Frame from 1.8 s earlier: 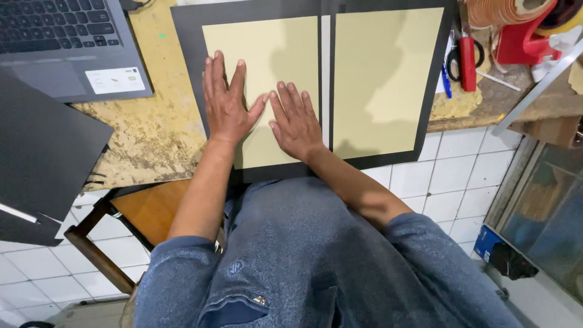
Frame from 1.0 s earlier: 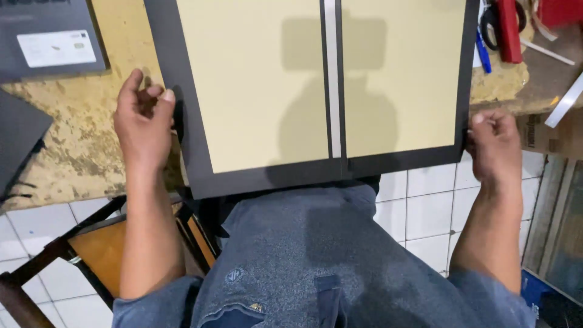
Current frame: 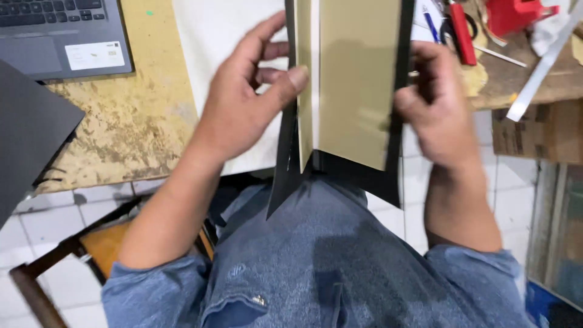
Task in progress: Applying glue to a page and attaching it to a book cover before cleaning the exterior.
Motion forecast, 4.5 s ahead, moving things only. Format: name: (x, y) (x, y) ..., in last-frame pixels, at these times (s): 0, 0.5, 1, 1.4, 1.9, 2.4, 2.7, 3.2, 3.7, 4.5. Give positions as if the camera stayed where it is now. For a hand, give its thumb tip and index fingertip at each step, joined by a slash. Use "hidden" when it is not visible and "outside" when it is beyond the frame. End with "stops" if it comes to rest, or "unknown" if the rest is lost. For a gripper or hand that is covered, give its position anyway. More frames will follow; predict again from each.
black book cover with gold print and cream inner boards: (337, 96) (342, 82) (349, 33) (353, 28) (353, 33) (315, 63) (302, 68) (301, 62) (299, 60) (296, 59)
left hand: (300, 74)/(283, 13) (357, 82)/(336, 43) (360, 63)/(335, 29) (357, 64)/(328, 29) (335, 63)/(309, 25) (211, 89)/(202, 81) (196, 93)/(180, 90) (289, 81)/(279, 45) (287, 82)/(276, 43) (227, 23)/outside
right hand: (399, 89)/(404, 47) (344, 100)/(349, 59) (353, 90)/(358, 47) (360, 86)/(364, 46) (369, 79)/(372, 40) (422, 78)/(427, 66) (407, 81)/(423, 67) (314, 72)/(317, 44) (314, 70)/(317, 43) (353, 8)/outside

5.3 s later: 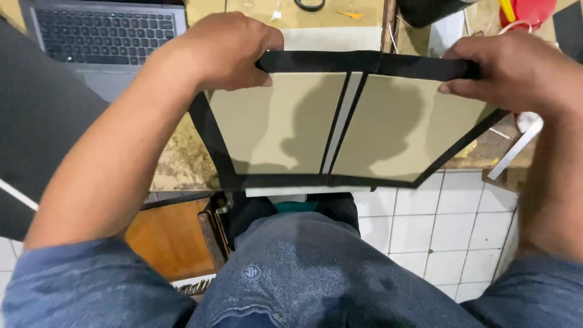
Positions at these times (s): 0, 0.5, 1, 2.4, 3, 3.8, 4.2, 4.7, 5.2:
black book cover with gold print and cream inner boards: (341, 118) (269, 151) (268, 187) (273, 171) (270, 162) (266, 166) (262, 167) (267, 163) (268, 164)
white wiping cloth: (528, 121) (528, 121) (528, 121) (566, 212) (381, 109) (379, 76) (343, 71) (375, 160) (359, 186)
left hand: (256, 78)/(263, 61) (209, 215)/(206, 216) (216, 258)/(222, 251) (342, 203)/(338, 155) (347, 201)/(342, 153) (346, 201)/(341, 154) (344, 199)/(336, 153) (345, 203)/(341, 151) (339, 189)/(332, 142)
right hand: (459, 89)/(458, 72) (382, 190)/(382, 191) (338, 244)/(338, 244) (561, 209)/(551, 221) (375, 137)/(371, 133) (372, 95)/(367, 90) (353, 95)/(346, 86) (372, 177)/(371, 170) (368, 203)/(358, 193)

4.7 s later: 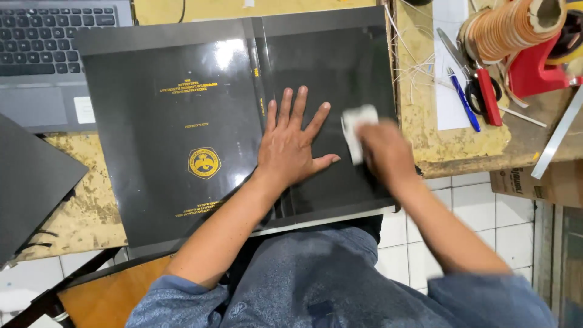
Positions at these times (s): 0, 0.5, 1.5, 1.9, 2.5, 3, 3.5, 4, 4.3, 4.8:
black book cover with gold print and cream inner boards: (248, 126) (249, 128) (249, 127) (250, 127) (262, 124) (262, 124) (261, 134) (256, 129) (254, 129) (252, 129)
white wiping cloth: (359, 128) (349, 161) (364, 103) (351, 142) (396, 160) (430, 235) (340, 196) (279, 76) (271, 63) (249, 69)
left hand: (334, 163)/(325, 105) (327, 150)/(315, 99) (320, 142)/(313, 97) (319, 141)/(313, 95) (364, 129)/(355, 87) (387, 205)/(392, 195) (317, 174)/(305, 131) (316, 177)/(301, 132) stops
right hand: (358, 137)/(357, 131) (358, 158)/(347, 148) (353, 108)/(346, 92) (351, 143)/(337, 131) (412, 113)/(395, 98) (412, 200)/(414, 175) (350, 187)/(341, 174) (304, 81)/(298, 79) (298, 63)/(289, 61) (278, 71)/(268, 66)

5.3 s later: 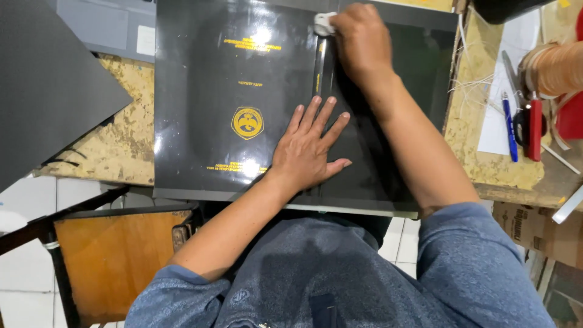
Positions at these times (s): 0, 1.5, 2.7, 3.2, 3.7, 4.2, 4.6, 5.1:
black book cover with gold print and cream inner boards: (305, 98) (297, 107) (293, 114) (299, 127) (297, 122) (298, 129) (297, 132) (305, 121)
white wiping cloth: (324, 24) (381, 191) (363, 164) (371, 158) (344, 193) (293, 201) (386, 206) (401, 196)
left hand: (348, 160)/(344, 112) (345, 163)/(343, 115) (342, 159)/(344, 114) (332, 150)/(344, 123) stops
right hand: (340, 26)/(334, 21) (393, 187)/(386, 179) (381, 169)/(377, 158) (381, 167)/(374, 157) (353, 201)/(344, 191) (307, 203)/(297, 198) (390, 210)/(385, 202) (404, 198)/(400, 193)

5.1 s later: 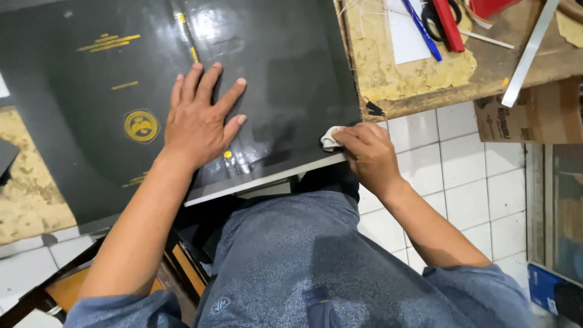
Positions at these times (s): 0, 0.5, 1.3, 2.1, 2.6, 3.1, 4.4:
black book cover with gold print and cream inner boards: (196, 96) (191, 93) (184, 96) (180, 88) (184, 86) (194, 90) (188, 89)
white wiping cloth: (332, 138) (311, 105) (262, 113) (287, 143) (242, 54) (168, 4) (110, 48)
left hand: (243, 116)/(240, 82) (241, 113)/(238, 76) (257, 142)/(235, 75) (257, 149)/(234, 79) (254, 144)/(220, 75) (225, 163)/(192, 112) (226, 160)/(191, 109)
right hand: (337, 138)/(330, 135) (327, 110)/(316, 101) (274, 119)/(263, 111) (294, 140)/(288, 137) (257, 66)/(254, 61) (187, 9)/(179, 8) (123, 45)/(111, 42)

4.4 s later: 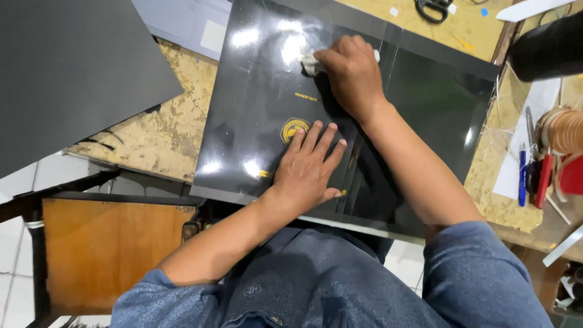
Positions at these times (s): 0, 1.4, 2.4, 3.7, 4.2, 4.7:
black book cover with gold print and cream inner boards: (346, 123) (364, 140) (416, 145) (418, 146) stops
white wiping cloth: (313, 63) (474, 198) (395, 166) (417, 110) (412, 111) (365, 168)
left hand: (335, 190)/(341, 140) (243, 126)/(246, 106) (372, 159)/(386, 123) (376, 153)/(391, 114) (373, 146)/(383, 109) (353, 179)/(358, 131)
right hand: (324, 66)/(319, 61) (470, 190)/(480, 172) (393, 175)/(395, 167) (417, 120)/(415, 117) (414, 113)/(413, 116) (375, 167)/(370, 164)

